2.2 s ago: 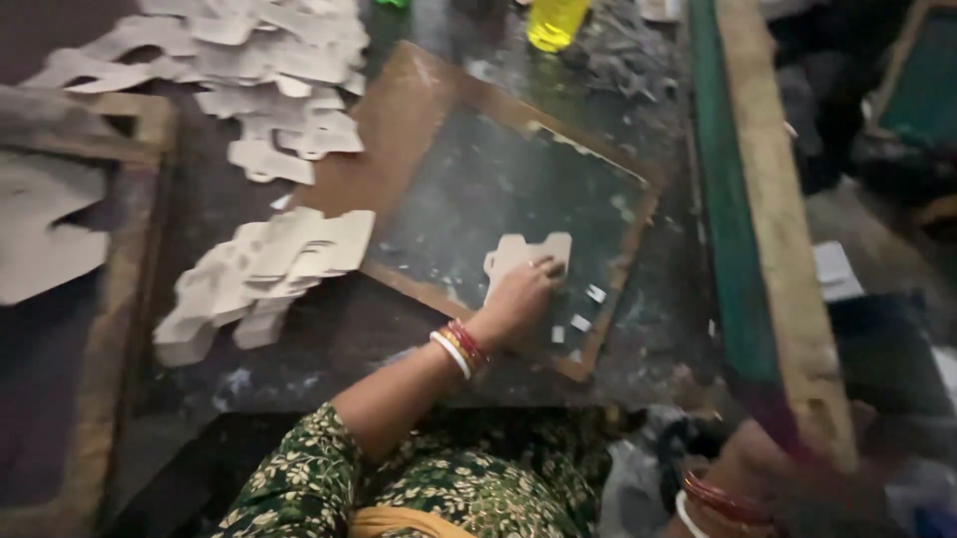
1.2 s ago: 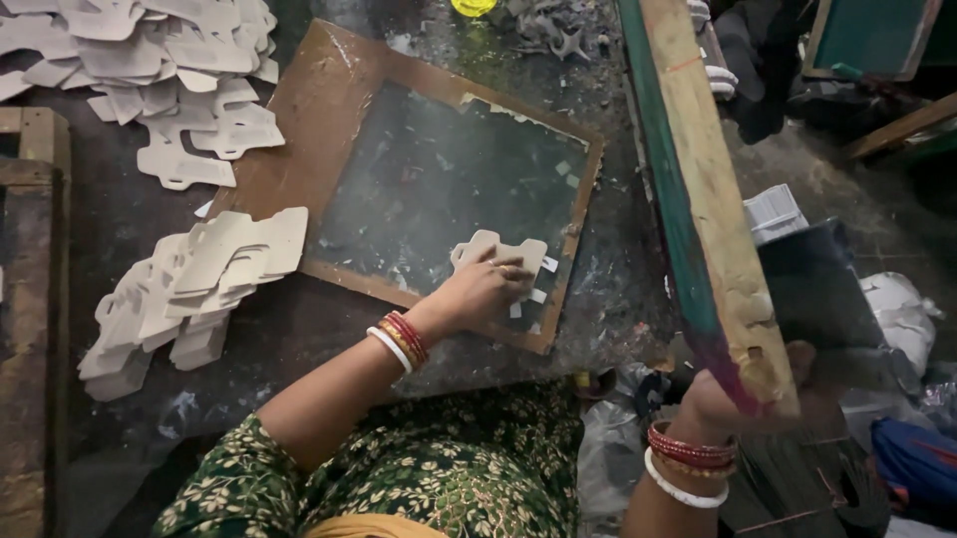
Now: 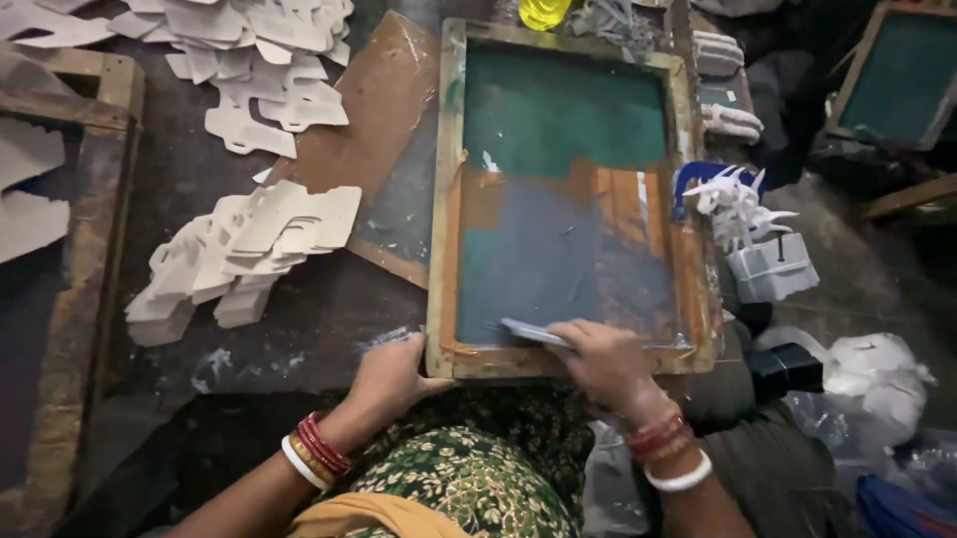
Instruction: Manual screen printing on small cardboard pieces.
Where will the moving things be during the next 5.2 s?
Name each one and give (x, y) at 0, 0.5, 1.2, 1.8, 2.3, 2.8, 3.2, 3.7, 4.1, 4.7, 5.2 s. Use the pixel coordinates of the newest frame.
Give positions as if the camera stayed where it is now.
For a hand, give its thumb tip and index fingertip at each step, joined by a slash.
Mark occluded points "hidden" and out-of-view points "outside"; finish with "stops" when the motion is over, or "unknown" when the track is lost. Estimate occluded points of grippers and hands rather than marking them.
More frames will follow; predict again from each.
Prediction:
wooden screen printing frame with green mesh: (568, 202) (565, 191) (554, 202) (698, 191) (768, 175) (763, 203) (758, 232) (765, 239) (761, 241) (666, 218) (578, 204)
small flat grey squeegee: (538, 335) (538, 213) (580, 334) hidden hidden hidden hidden hidden hidden hidden (544, 212)
white die-cut cardboard piece: hidden hidden hidden hidden hidden (434, 261) (550, 260) (566, 244) (554, 265) (555, 263) hidden
left hand: (453, 381)/(420, 358) (443, 389)/(421, 354) (446, 385)/(420, 348) (483, 248)/(474, 244) (350, 164)/(336, 152) (464, 292)/(461, 282) (563, 305)/(581, 283) (565, 284)/(583, 271) (552, 331)/(568, 295) (553, 385)/(561, 376) (463, 382)/(428, 358)
right hand: (559, 338)/(555, 324) (549, 236)/(535, 215) (601, 357)/(584, 332) (722, 379)/(763, 365) (760, 414)/(785, 422) unknown

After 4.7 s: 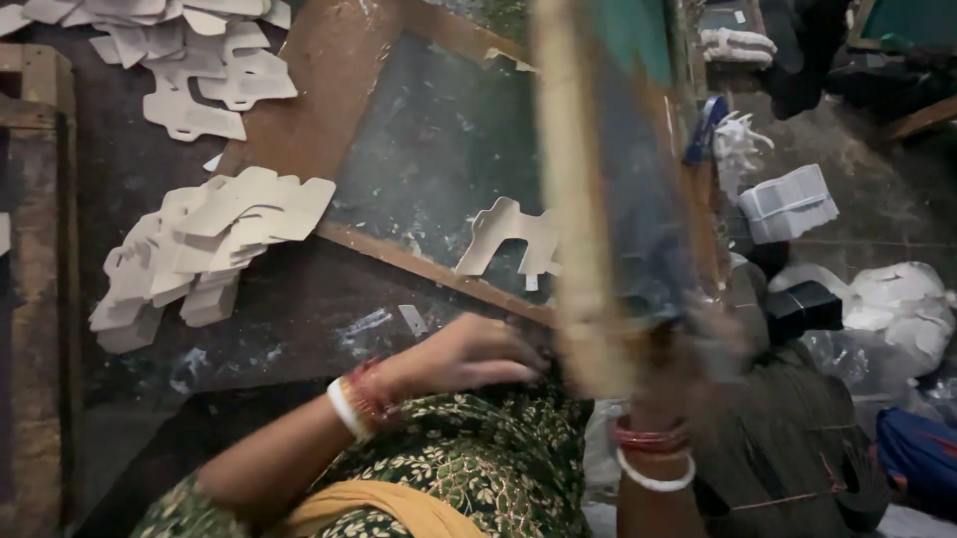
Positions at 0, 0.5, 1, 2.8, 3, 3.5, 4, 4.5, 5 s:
wooden screen printing frame with green mesh: (628, 179) (539, 168) (536, 164) hidden (789, 181) (849, 224) (849, 228) (565, 176) (533, 169)
small flat grey squeegee: hidden (503, 180) (496, 294) hidden hidden hidden hidden (537, 299) (496, 317)
white die-cut cardboard piece: hidden hidden hidden (390, 243) (478, 227) (520, 221) (523, 221) hidden hidden
left hand: (515, 366)/(526, 355) (428, 366)/(393, 343) (423, 373)/(390, 348) (422, 276)/(425, 261) (496, 274)/(515, 247) (532, 266)/(551, 246) (530, 268)/(548, 258) (421, 319)/(439, 320) (423, 370)/(397, 369)
right hand: (663, 326)/(686, 311) (513, 195)/(511, 173) (515, 319)/(487, 289) unknown

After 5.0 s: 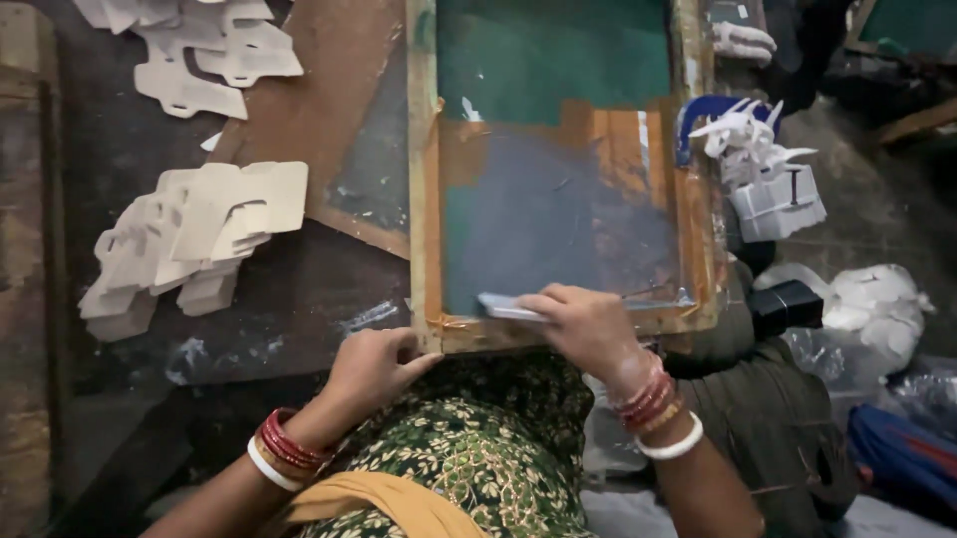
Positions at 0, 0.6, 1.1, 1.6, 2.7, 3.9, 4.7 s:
wooden screen printing frame with green mesh: (558, 157) (559, 152) (551, 154) (655, 162) (742, 144) (708, 180) (573, 152)
small flat grey squeegee: (516, 309) (520, 211) (557, 305) hidden hidden hidden (540, 205)
white die-cut cardboard piece: hidden hidden hidden hidden (358, 184) (522, 215) hidden
fanned stack of white cardboard pieces: (191, 239) (191, 239) (191, 239) (191, 239) (245, 233) stops
left hand: (439, 362)/(411, 359) (432, 363)/(394, 347) (430, 354)/(400, 336) (462, 235)/(460, 228) (399, 226)/(380, 189) (538, 275)/(555, 242) (452, 353)/(415, 326)
right hand: (547, 307)/(531, 290) (532, 233)/(510, 206) (580, 330)/(554, 302) (680, 308)/(725, 321) (778, 391)/(848, 387) (814, 331)/(838, 334) (561, 220)/(547, 200)

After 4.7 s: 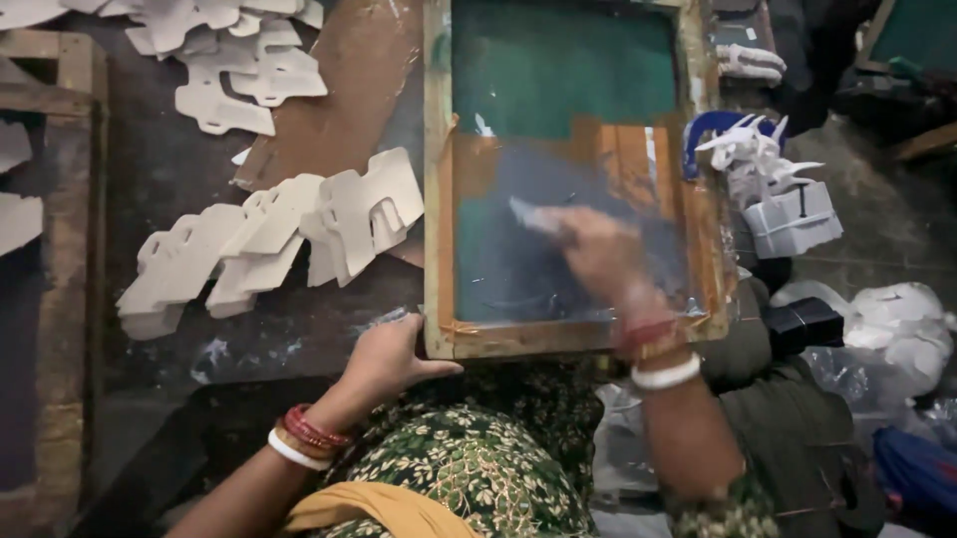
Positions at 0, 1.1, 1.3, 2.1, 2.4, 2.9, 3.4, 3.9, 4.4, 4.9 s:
wooden screen printing frame with green mesh: (573, 167) (575, 168) (637, 164) (740, 175) (748, 153) (744, 152) (755, 168) (755, 196) (705, 180) (573, 166)
small flat grey squeegee: (541, 218) (582, 299) hidden hidden hidden hidden hidden hidden hidden (647, 223)
white die-cut cardboard piece: hidden hidden (526, 245) (529, 250) (527, 256) (339, 162) (97, 41) stops
white die-cut cardboard piece: hidden hidden hidden hidden hidden hidden (442, 244) (527, 227) (528, 234) hidden
left hand: (456, 363)/(420, 337) (461, 373)/(440, 345) (482, 291)/(492, 268) (492, 231)/(487, 224) (497, 244)/(494, 224) (375, 159)/(353, 138) (467, 270)/(468, 260) (542, 289)/(561, 258) (543, 310)/(554, 289) (455, 364)/(424, 336)
right hand: (561, 233)/(548, 213) (598, 326)/(600, 302) (695, 335)/(712, 315) (800, 345)/(857, 359) (795, 373)/(868, 372) (793, 350)/(853, 353) (792, 356)/(820, 396) (832, 359)/(879, 372) (802, 333)/(813, 320) (652, 238)/(651, 227)

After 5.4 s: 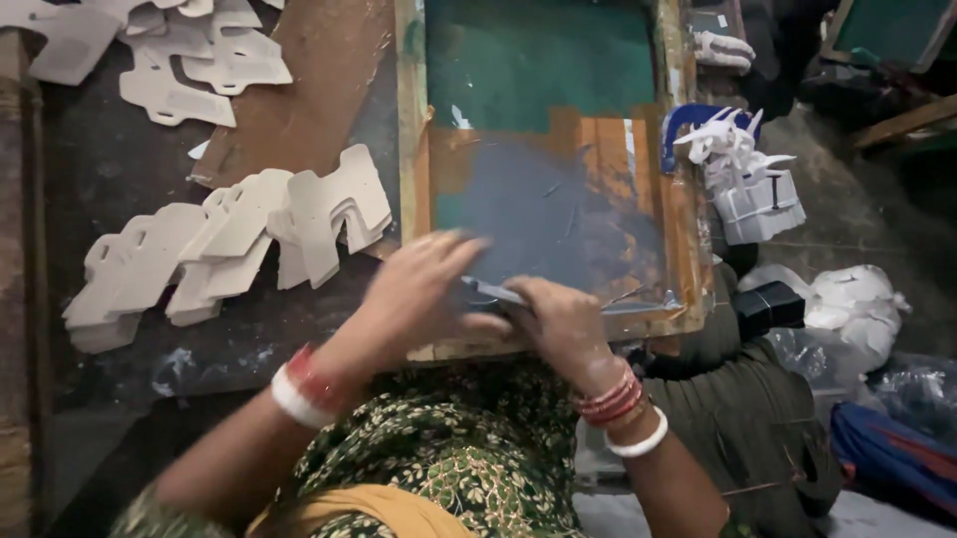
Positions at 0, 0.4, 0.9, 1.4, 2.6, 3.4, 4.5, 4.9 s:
wooden screen printing frame with green mesh: (549, 161) (549, 161) (549, 161) (549, 161) (693, 139) (714, 135) (695, 184) (674, 185)
small flat grey squeegee: (498, 293) (544, 189) (509, 293) (529, 310) hidden hidden hidden hidden
white die-cut cardboard piece: hidden hidden hidden hidden (300, 222) (284, 205) (455, 217) (468, 218)
left hand: (496, 319)/(472, 255) (499, 177)/(501, 181) (468, 293)/(475, 284) (430, 361)/(403, 301) (434, 233)/(429, 226) (312, 209)/(311, 187) (477, 284)/(489, 245) (478, 293)/(493, 272)
right hand: (520, 298)/(517, 281) (574, 209)/(566, 190) (552, 318)/(535, 296) (556, 344)/(552, 322) (709, 334)/(779, 338) (736, 284)/(776, 295) (739, 322)/(772, 330) (716, 320)/(742, 322)

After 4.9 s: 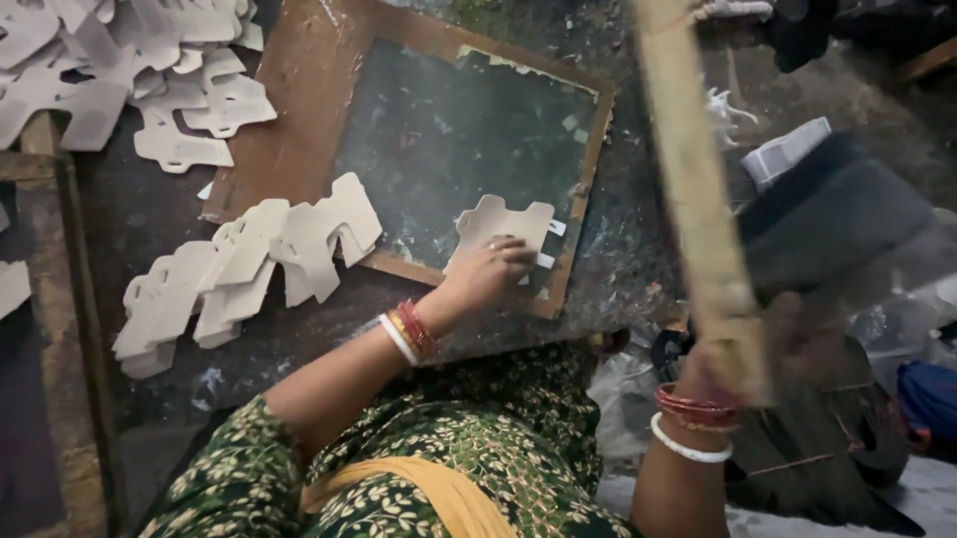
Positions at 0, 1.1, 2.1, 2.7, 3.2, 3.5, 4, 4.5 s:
wooden screen printing frame with green mesh: (695, 179) (527, 172) (512, 174) (512, 174) (512, 174) (509, 170) (626, 168) (651, 156)
small flat grey squeegee: hidden (640, 255) (480, 311) (509, 245) (476, 324) (523, 291) hidden hidden
white die-cut cardboard piece: (501, 232) hidden hidden hidden hidden hidden (495, 251) hidden
left hand: (518, 301)/(529, 279) (436, 374)/(416, 350) (481, 312)/(474, 267) (484, 260)/(486, 249) (444, 364)/(430, 304) (406, 339)/(397, 328) (434, 257)/(436, 246) (331, 206)/(323, 194)
right hand: (752, 305)/(779, 304) (652, 297)/(659, 283) (516, 316)/(510, 303) (547, 270)/(528, 251) (525, 348)/(506, 324) (546, 330)/(549, 311) (711, 327)/(753, 308) (726, 322)/(804, 332)

